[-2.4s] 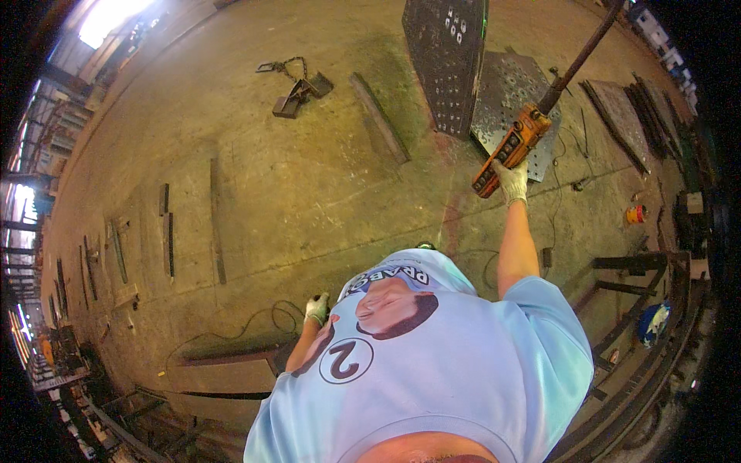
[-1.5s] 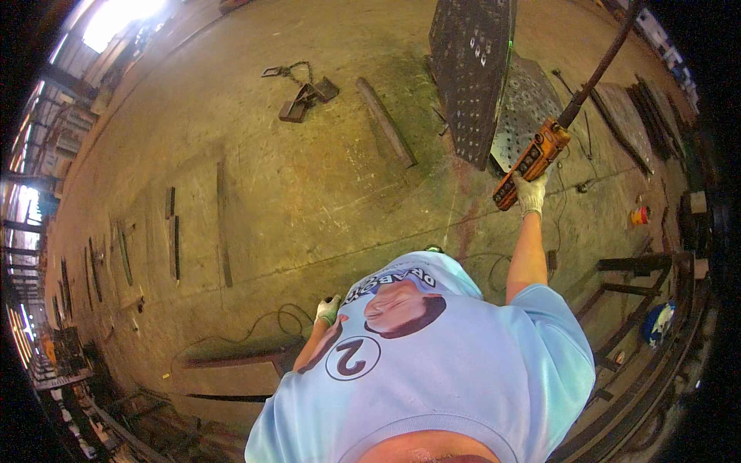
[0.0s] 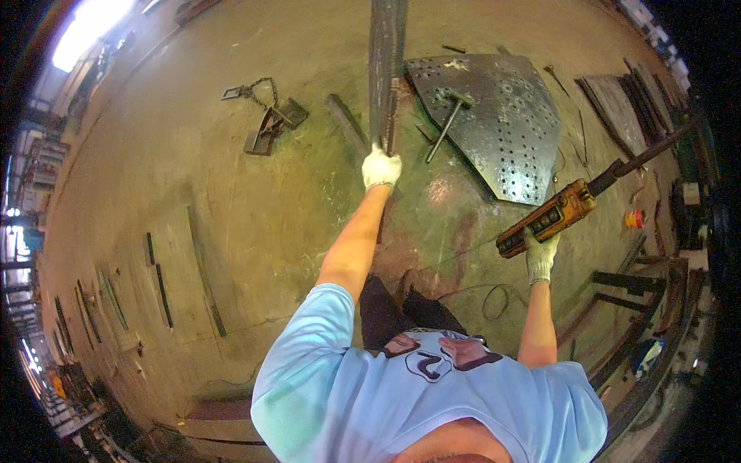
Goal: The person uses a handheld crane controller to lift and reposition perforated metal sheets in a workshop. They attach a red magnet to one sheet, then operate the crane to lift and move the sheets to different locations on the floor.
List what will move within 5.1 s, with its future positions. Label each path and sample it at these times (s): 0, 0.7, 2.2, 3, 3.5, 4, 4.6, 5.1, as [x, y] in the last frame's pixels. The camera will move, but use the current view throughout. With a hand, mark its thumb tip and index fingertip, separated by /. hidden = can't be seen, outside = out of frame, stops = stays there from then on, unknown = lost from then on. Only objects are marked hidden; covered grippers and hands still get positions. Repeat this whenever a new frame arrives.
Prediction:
orange crane pendant controller: [546, 219] [539, 212] [539, 211] [484, 157] [450, 88] [428, 44] [430, 56] [432, 53]
dark perforated steel plate: [387, 75] [403, 84] [462, 75] stops
left hand: [396, 155]/[375, 142] [431, 156]/[403, 143] [346, 260]/[334, 261] [253, 191]/[243, 192] [218, 160]/[215, 171] [200, 134]/[197, 141] [179, 147]/[177, 156] [193, 164]/[190, 174]
right hand: [525, 231]/[549, 223] [516, 227]/[545, 219] [516, 225]/[545, 216] [459, 153]/[505, 172] [424, 84]/[465, 108] [404, 40]/[441, 57] [406, 49]/[443, 68] [410, 43]/[445, 69]

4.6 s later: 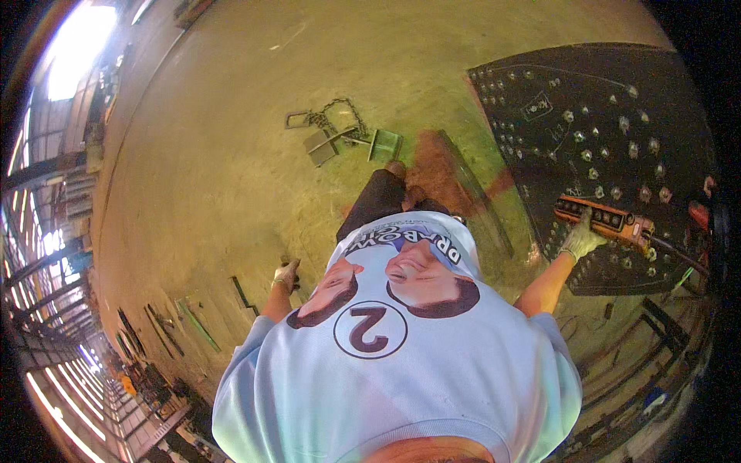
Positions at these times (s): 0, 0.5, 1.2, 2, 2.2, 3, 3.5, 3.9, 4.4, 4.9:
orange crane pendant controller: [603, 222] [606, 219] [602, 241] [606, 235] [602, 239] [601, 237] [584, 251] [526, 337] [468, 376] [430, 372]
left hand: [299, 258]/[295, 262] [318, 266]/[311, 268] [342, 154]/[333, 147] [357, 294]/[356, 298] [335, 237]/[332, 237] [342, 314]/[341, 320] [372, 399]/[371, 403] [306, 372]/[305, 370] [286, 373]/[287, 373] [245, 346]/[246, 345]
right hand: [586, 207]/[607, 235] [592, 201]/[608, 235] [586, 229]/[605, 264] [590, 224]/[615, 248] [587, 229]/[612, 253] [588, 230]/[608, 248] [569, 252]/[592, 256] [502, 332]/[535, 328] [439, 364]/[485, 362] [398, 369]/[450, 368]

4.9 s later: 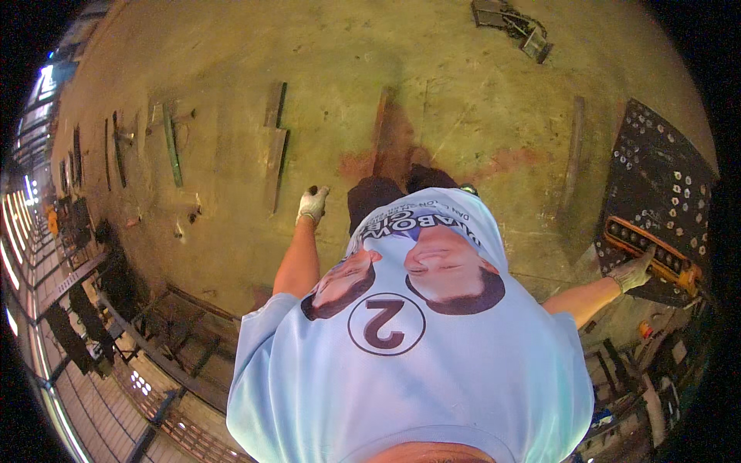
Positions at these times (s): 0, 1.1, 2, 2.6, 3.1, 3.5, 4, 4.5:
orange crane pendant controller: [652, 253] [638, 286] [638, 288] [652, 266] [679, 208] [696, 217] [683, 231] [673, 265]
left hand: [328, 187]/[321, 189] [298, 83]/[294, 87] [288, 80]/[286, 82] [309, 56]/[307, 60] [307, 170]/[306, 186] [311, 159]/[310, 167] [320, 183]/[316, 186] [414, 110]/[405, 112]
right hand: [648, 243]/[645, 261] [648, 262]/[634, 299] [649, 276]/[641, 289] [661, 249]/[651, 266] [650, 133]/[649, 145] [647, 131]/[653, 149] [688, 224]/[679, 247] [677, 254]/[668, 266]

